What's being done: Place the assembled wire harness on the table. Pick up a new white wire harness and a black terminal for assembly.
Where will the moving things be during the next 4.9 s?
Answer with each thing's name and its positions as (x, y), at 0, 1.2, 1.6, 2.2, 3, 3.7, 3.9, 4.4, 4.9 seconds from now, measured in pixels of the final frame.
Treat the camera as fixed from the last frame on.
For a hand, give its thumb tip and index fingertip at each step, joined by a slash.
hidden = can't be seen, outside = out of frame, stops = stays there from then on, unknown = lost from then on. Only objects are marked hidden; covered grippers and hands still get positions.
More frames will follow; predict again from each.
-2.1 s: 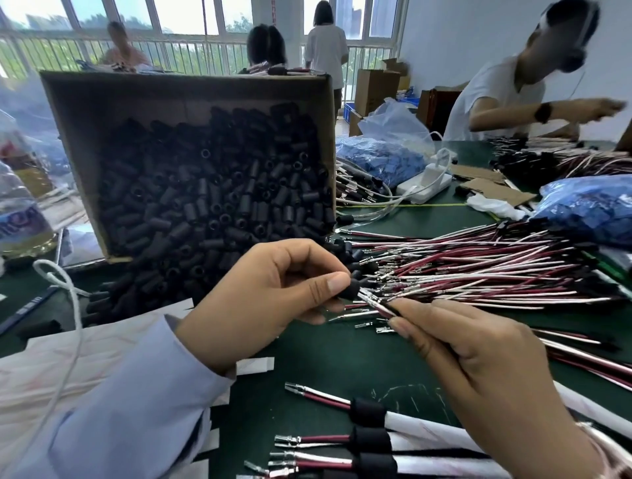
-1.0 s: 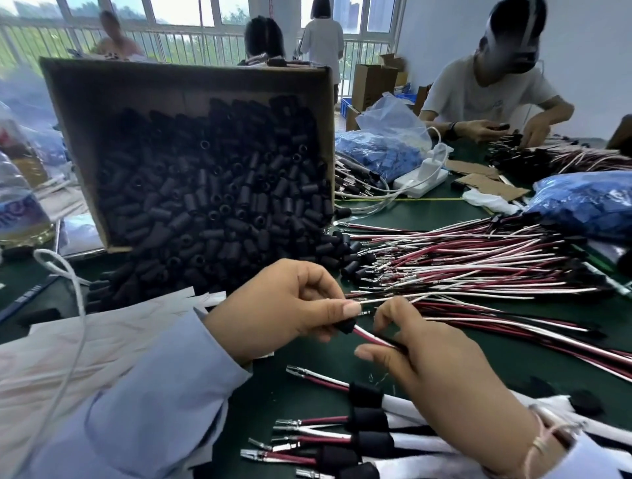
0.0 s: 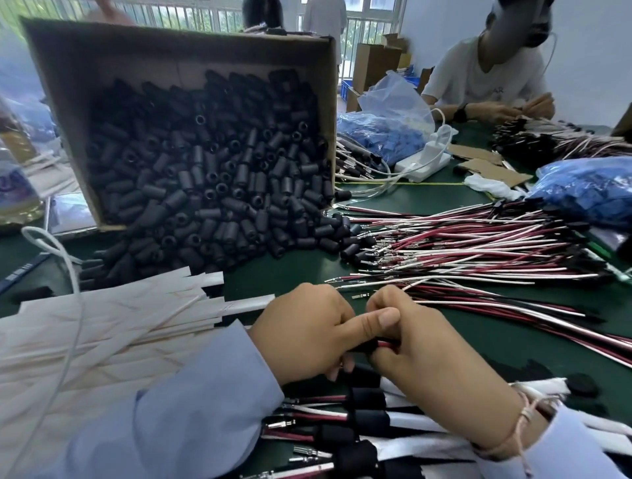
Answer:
white-sleeved wire harness: (454, 370) (393, 374) stops
black rubber cap: (367, 345) hidden hidden (349, 373) stops
red, white and black wire harness: hidden (524, 317) (525, 283) (424, 361) (446, 313) (466, 302) (463, 304) (384, 261) (373, 274)
white flat sleeve: hidden hidden hidden hidden (167, 249) (248, 250) (241, 249) (165, 240) (358, 273)
left hand: (408, 317)/(346, 364) outside/(441, 429) (428, 337)/(425, 265) (387, 347)/(341, 380) (224, 200)/(220, 216) (326, 241)/(339, 246) (329, 244)/(336, 248) (279, 209)/(266, 235) (355, 279)/(331, 268)
right hand: (366, 344)/(368, 325) (520, 298)/(540, 296) (565, 306)/(596, 295) (370, 382)/(400, 393) (363, 274)/(350, 283) (383, 259)/(369, 263) (377, 266)/(365, 273) (427, 285)/(420, 300) (449, 287)/(416, 269)

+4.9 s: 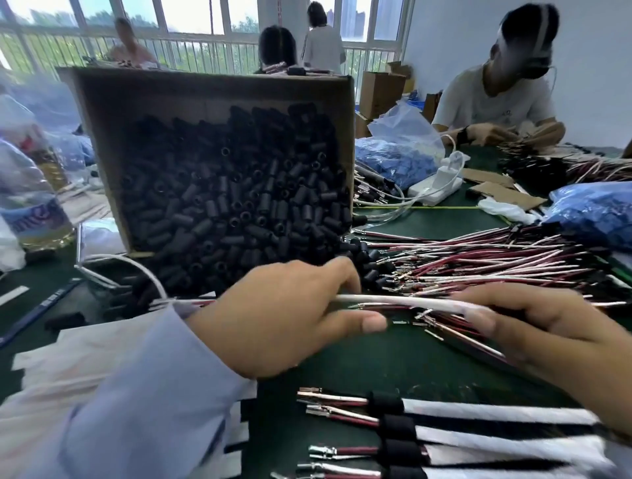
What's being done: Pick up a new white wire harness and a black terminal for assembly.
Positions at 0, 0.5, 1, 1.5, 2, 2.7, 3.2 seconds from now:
red, white and black wire harness: (395, 301) (461, 342) (483, 342) (490, 340) (497, 349) (450, 414) (438, 403)
white flat sleeve: (380, 300) (498, 360) (558, 382) (579, 387) (581, 380) (486, 419) (474, 406)
black rubber cap: hidden hidden (310, 235) (350, 282) (359, 295) (388, 401) (385, 399)
left hand: (390, 313)/(361, 299) (303, 247)/(290, 259) (322, 242)/(319, 231) (341, 283)/(362, 275) (352, 296)/(364, 288) (361, 388)/(342, 376) (280, 336)/(274, 320)
right hand: (487, 325)/(447, 302) (381, 316)/(369, 318) (396, 318)/(387, 310) (416, 311)/(391, 282) (406, 323)/(384, 304) (448, 349)/(468, 370) (474, 344)/(482, 348)

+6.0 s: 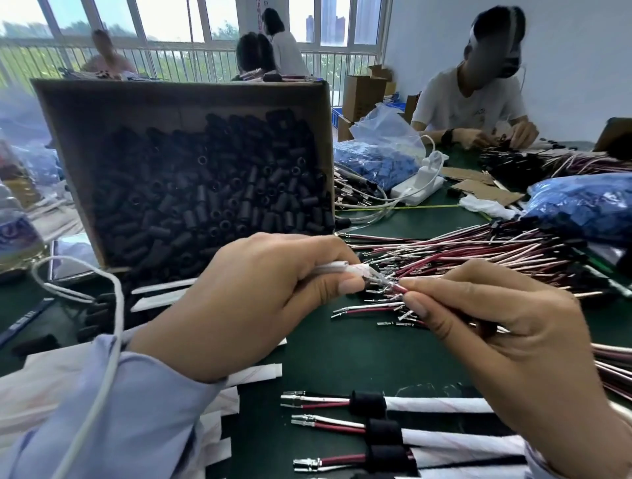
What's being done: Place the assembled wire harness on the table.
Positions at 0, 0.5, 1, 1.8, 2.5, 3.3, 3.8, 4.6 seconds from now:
red, white and black wire harness: hidden (511, 340) (510, 336) (510, 337) (445, 360) (319, 352) (392, 350) (490, 344)
white flat sleeve: hidden (281, 296) (279, 289) (259, 313) (242, 327) (319, 352) (460, 360) (556, 369)
white flat sleeve: hidden (271, 286) (267, 278) (252, 308) (246, 327) (274, 335) (274, 322) (243, 309)

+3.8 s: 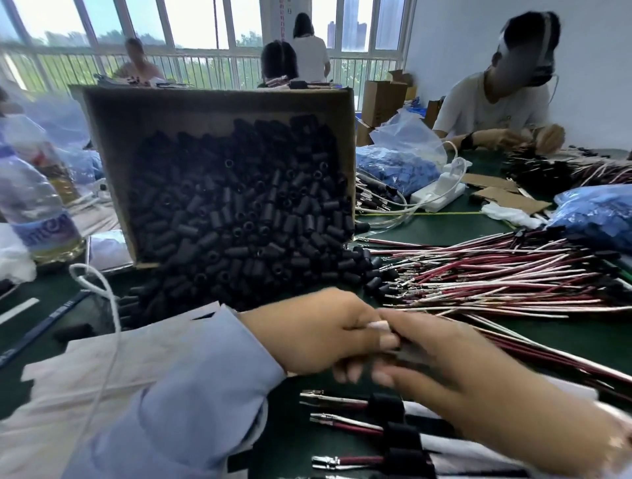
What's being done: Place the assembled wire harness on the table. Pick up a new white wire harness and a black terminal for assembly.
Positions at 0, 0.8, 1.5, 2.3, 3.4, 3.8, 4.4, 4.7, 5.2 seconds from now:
red, white and black wire harness: (415, 354) (516, 352) (522, 374) (479, 429) stops
white flat sleeve: (484, 367) (586, 380) (585, 397) (523, 429) stops
black rubber cap: hidden (358, 294) (376, 313) (405, 427) stops
red, white and black wire harness: hidden hidden hidden hidden hidden (479, 382) (550, 342) (550, 343) (533, 376)
white flat sleeve: (296, 321) (268, 307) (276, 312) (264, 334) (345, 360) (272, 353) (293, 312) (294, 306) (296, 329)
left hand: (395, 338)/(371, 366) (366, 305)/(363, 292) (377, 325)/(383, 312) (364, 367)/(335, 352) (508, 389)/(533, 282) (386, 383)/(347, 389) (388, 305)/(400, 306) (396, 307)/(408, 308) (422, 345)/(390, 344)
right hand: (374, 384)/(361, 325) (414, 303)/(394, 278) (402, 326)/(387, 322) (494, 344)/(502, 336) unknown

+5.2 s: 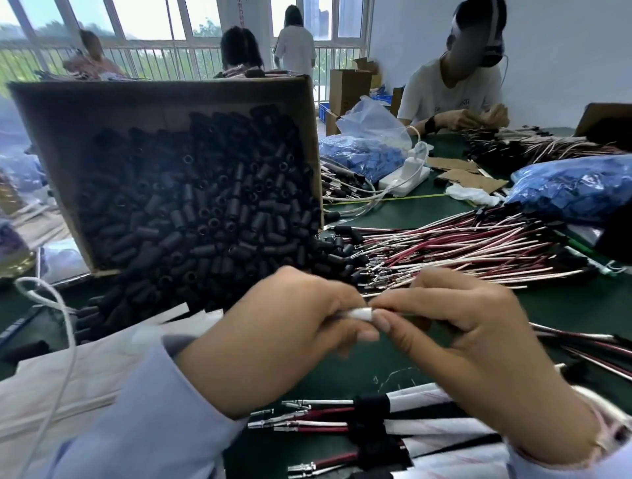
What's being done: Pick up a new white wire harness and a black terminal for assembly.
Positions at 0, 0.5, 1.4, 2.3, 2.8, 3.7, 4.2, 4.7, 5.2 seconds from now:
red, white and black wire harness: (484, 341) (392, 322) (465, 327) (428, 341) (432, 342) (415, 348) (418, 347) (435, 348) (452, 360)
white flat sleeve: (262, 321) (239, 304) (493, 338) (444, 346) (455, 344) (433, 349) (436, 347) (472, 348) (493, 369)
left hand: (385, 324)/(357, 326) (366, 313)/(323, 315) (384, 223)/(370, 221) (356, 234)/(342, 215) (337, 275)/(323, 258) (330, 217)/(326, 212) (338, 209)/(336, 205) (359, 322)/(339, 298) (327, 329)/(335, 320)
right hand: (376, 316)/(365, 314) (409, 333)/(411, 344) (407, 287)/(421, 301) (378, 306)/(386, 298) (379, 307)/(388, 316) (360, 317)/(366, 292) (364, 316)/(374, 303) (388, 340)/(400, 338) (359, 337)/(350, 334)

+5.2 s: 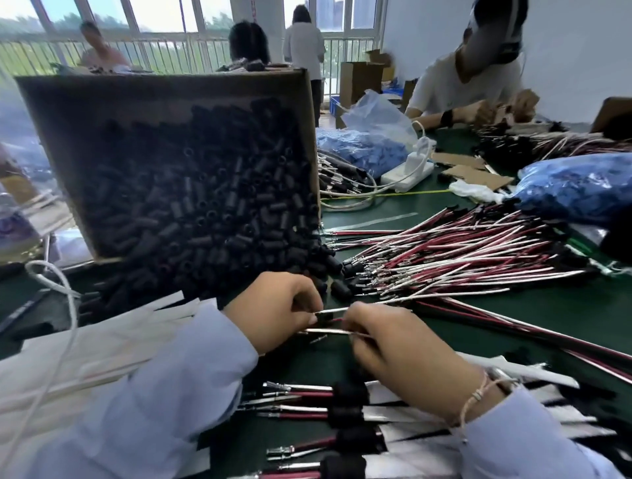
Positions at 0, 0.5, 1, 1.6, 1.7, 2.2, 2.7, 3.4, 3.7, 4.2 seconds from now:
red, white and black wire harness: (434, 354) (461, 341) (444, 315) (444, 319) (447, 320) (444, 325) (443, 329) (441, 370) (466, 343) (427, 372)
white flat sleeve: (474, 363) (518, 365) (497, 334) (503, 336) (506, 337) (502, 337) (491, 351) (484, 374) (506, 356) (459, 374)
black rubber cap: hidden (310, 286) (321, 281) (326, 284) (327, 284) (324, 275) (321, 267) (365, 346) (378, 318) hidden
left hand: (316, 320)/(324, 312) (313, 301)/(318, 277) (322, 296)/(342, 274) (324, 293)/(344, 281) (325, 291)/(345, 280) (321, 274)/(339, 276) (319, 281)/(332, 265) (381, 368)/(350, 344) (372, 304)/(346, 322) (419, 408)/(412, 337)
right hand: (344, 329)/(337, 326) (371, 310)/(363, 319) (379, 289)/(360, 274) (379, 301)/(359, 296) (379, 303)/(359, 299) (377, 301)/(352, 288) (370, 303)/(341, 265) (324, 382)/(332, 331) (362, 323)/(385, 322) (527, 337)/(547, 332)

